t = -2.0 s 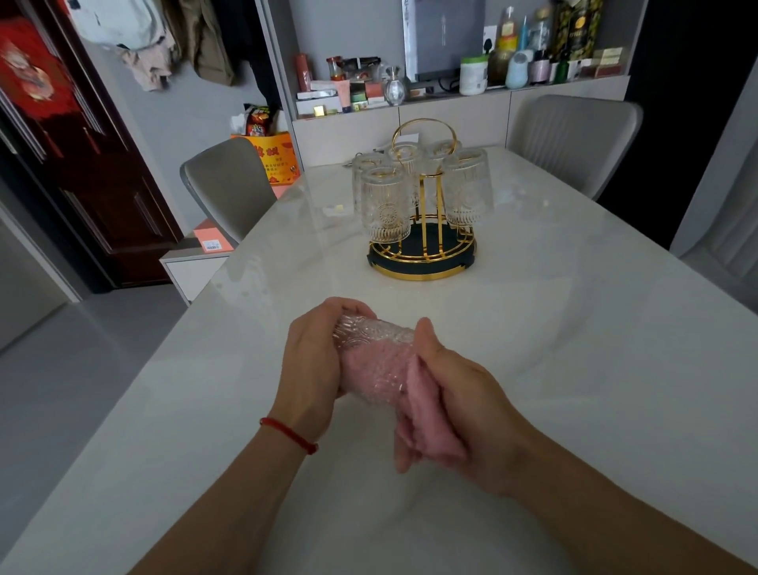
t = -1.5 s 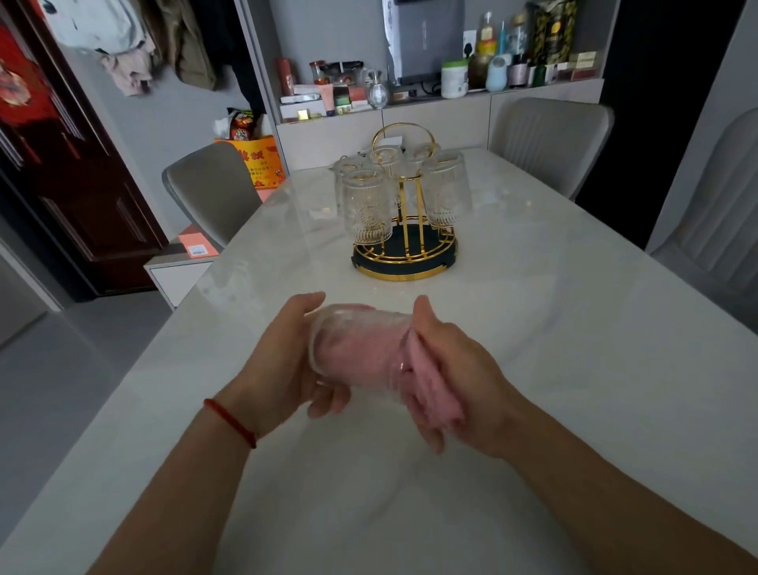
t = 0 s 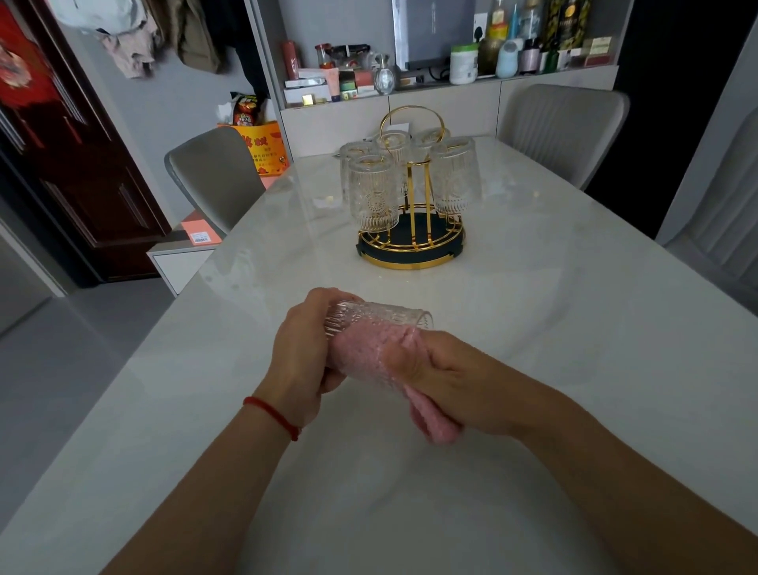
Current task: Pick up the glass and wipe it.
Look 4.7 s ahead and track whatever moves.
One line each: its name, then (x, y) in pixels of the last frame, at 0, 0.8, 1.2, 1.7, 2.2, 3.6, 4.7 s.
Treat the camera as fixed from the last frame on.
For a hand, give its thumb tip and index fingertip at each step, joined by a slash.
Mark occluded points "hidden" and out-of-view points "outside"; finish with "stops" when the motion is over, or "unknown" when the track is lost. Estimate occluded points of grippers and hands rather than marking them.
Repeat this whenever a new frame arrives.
clear embossed drinking glass: (377, 341) (375, 341) (374, 349) (380, 342) (373, 343) (373, 345) (331, 321)
pink towel: (400, 368) (423, 359) (410, 375) (421, 362) (420, 361) (425, 358) (472, 278)
left hand: (334, 292)/(361, 305) (312, 285)/(364, 279) (337, 288)/(368, 309) (341, 283)/(386, 309) (301, 286)/(356, 283) (307, 285)/(351, 290) (306, 298)/(328, 310)
right hand: (388, 334)/(419, 415) (443, 285)/(368, 359) (426, 297)/(367, 360) (438, 281)/(386, 358) (444, 292)/(376, 343) (440, 291)/(409, 344) (508, 228)/(466, 230)

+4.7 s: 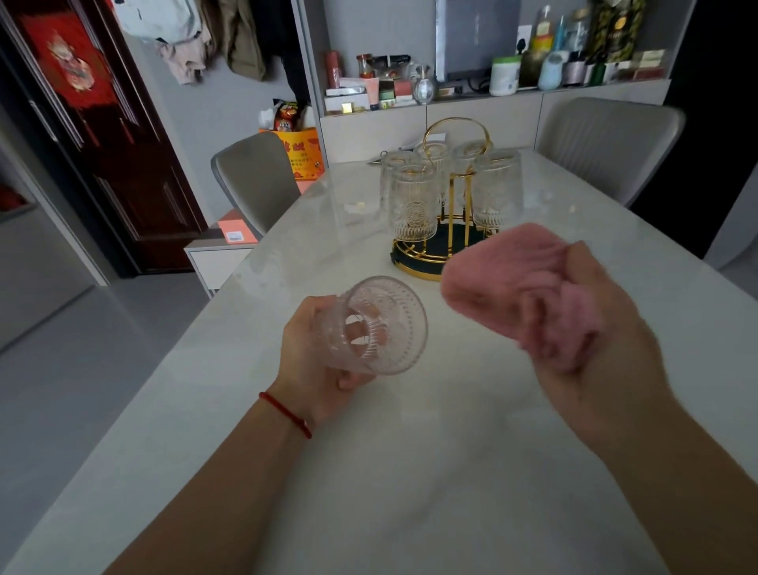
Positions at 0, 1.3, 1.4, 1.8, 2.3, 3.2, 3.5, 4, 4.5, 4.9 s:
clear embossed drinking glass: (371, 327) (418, 331) (418, 331) (421, 327) (432, 317) (410, 343) (413, 323) (417, 317) (420, 326) (425, 330)
pink towel: (525, 294) (469, 376) (471, 374) (465, 372) (464, 382) (459, 372) (458, 380) (461, 375) (470, 369) (478, 371)
left hand: (348, 303)/(369, 317) (363, 290)/(403, 306) (366, 291)/(407, 309) (380, 291)/(407, 291) (380, 285)/(403, 285) (381, 309)/(403, 347) (369, 294)/(400, 310) (366, 280)/(402, 290) (379, 294)/(410, 308) (398, 303)/(427, 320)
right hand: (567, 246)/(521, 245) (462, 318)/(470, 364) (463, 314)/(468, 357) (470, 320)/(465, 357) (479, 313)/(464, 360) (461, 323)/(460, 348) (455, 330)/(449, 352) (462, 333)/(452, 334) (469, 326)/(462, 330) (479, 316)/(468, 321)

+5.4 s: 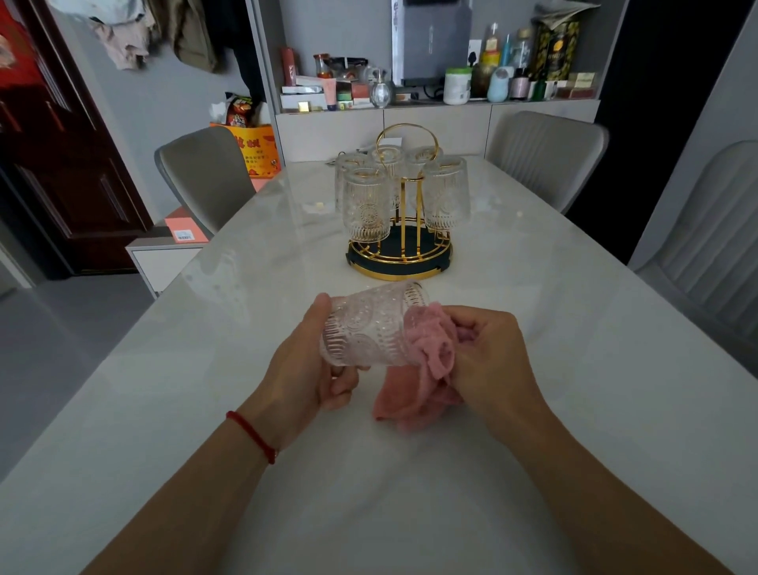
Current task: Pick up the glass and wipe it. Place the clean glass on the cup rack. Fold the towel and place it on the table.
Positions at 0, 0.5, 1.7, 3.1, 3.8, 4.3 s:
clear embossed drinking glass: (374, 325) (370, 324) (347, 316) (413, 149) (418, 207) (414, 203)
pink towel: (420, 366) (422, 366) (446, 315) (475, 312) (476, 305) (419, 343)
left hand: (327, 294)/(367, 319) (337, 306)/(360, 317) (318, 274)/(332, 278) (444, 124)/(411, 118) (442, 175)/(406, 190) (428, 299)/(422, 291)
right hand: (410, 330)/(411, 315) (412, 331)/(414, 324) (447, 299)/(447, 275) (512, 272)/(491, 278) (504, 267)/(486, 271) (425, 323)/(410, 278)

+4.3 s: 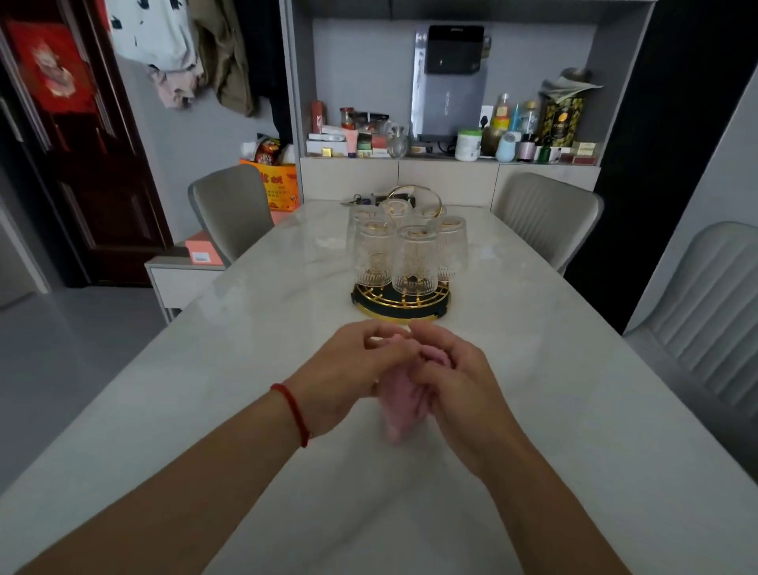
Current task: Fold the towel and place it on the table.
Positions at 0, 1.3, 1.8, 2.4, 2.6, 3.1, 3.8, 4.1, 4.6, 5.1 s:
pink towel: (405, 389) (376, 348) (380, 331) (390, 345) (396, 348) (399, 317) (400, 434) (325, 444) (343, 431) (312, 427)
left hand: (416, 349)/(411, 340) (285, 313)/(276, 313) (266, 271)/(266, 283) (279, 284)/(284, 282) (278, 288)/(291, 287) (301, 252)/(298, 265) (329, 432)/(339, 402) (280, 386)/(264, 438) (307, 422)/(286, 410) (289, 446)/(276, 393)
right hand: (412, 370)/(402, 327) (479, 299)/(461, 316) (480, 291)/(465, 301) (498, 305)/(489, 312) (500, 307)/(494, 314) (523, 299)/(515, 305) (478, 396)/(488, 380) (286, 390)/(315, 379) (379, 386)/(397, 408) (323, 370)/(350, 383)

